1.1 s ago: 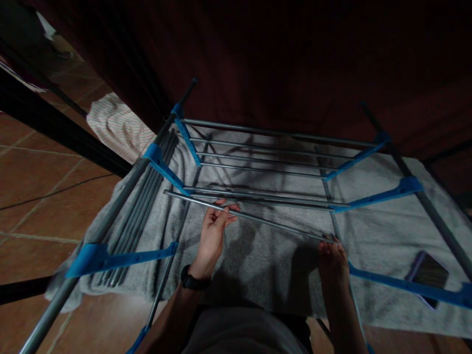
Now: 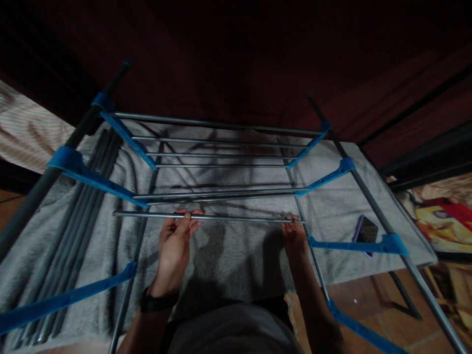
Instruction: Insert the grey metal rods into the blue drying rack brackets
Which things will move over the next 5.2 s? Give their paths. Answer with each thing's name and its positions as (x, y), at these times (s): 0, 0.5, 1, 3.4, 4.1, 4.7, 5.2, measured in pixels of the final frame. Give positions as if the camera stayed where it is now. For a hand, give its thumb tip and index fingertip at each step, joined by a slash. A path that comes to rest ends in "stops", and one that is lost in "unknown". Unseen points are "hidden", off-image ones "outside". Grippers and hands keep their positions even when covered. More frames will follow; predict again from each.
grey metal rod: (218, 218) (223, 217) (221, 219) (250, 223) (253, 224) (257, 226) (259, 228)
left hand: (193, 215)/(186, 213) (200, 215)/(195, 213) (217, 220)/(214, 217) (181, 233)/(185, 225) (182, 239)/(192, 224) (183, 239)/(194, 225) (194, 237)/(195, 226)
right hand: (294, 221)/(295, 219) (288, 221)/(287, 221) (282, 225)/(281, 221) (289, 221)/(289, 222) (288, 224)/(292, 227) (291, 222)/(294, 223) unknown

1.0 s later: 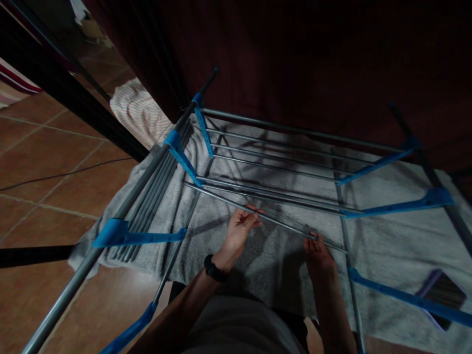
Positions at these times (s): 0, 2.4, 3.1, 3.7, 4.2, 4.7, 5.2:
grey metal rod: (258, 214) (285, 228) (288, 230) (292, 232) (294, 235) (287, 228) (286, 226)
left hand: (260, 214)/(255, 211) (223, 216)/(227, 210) (221, 221)/(231, 211) (222, 222)/(233, 212) (231, 223)/(233, 214) (224, 216)/(224, 212) (224, 215)/(222, 209)
right hand: (319, 242)/(318, 237) (328, 240)/(328, 241) (327, 243)/(331, 248) (332, 242)/(335, 244) unknown

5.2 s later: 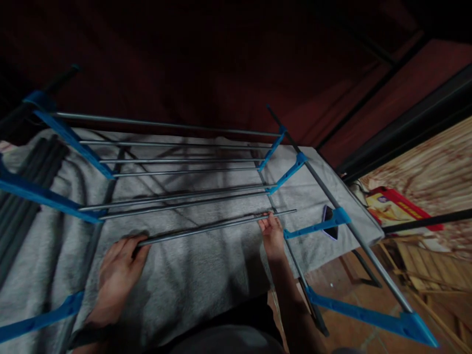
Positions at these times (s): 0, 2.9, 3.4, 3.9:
right hand: (271, 214)/(272, 218) (281, 213)/(276, 212) stops

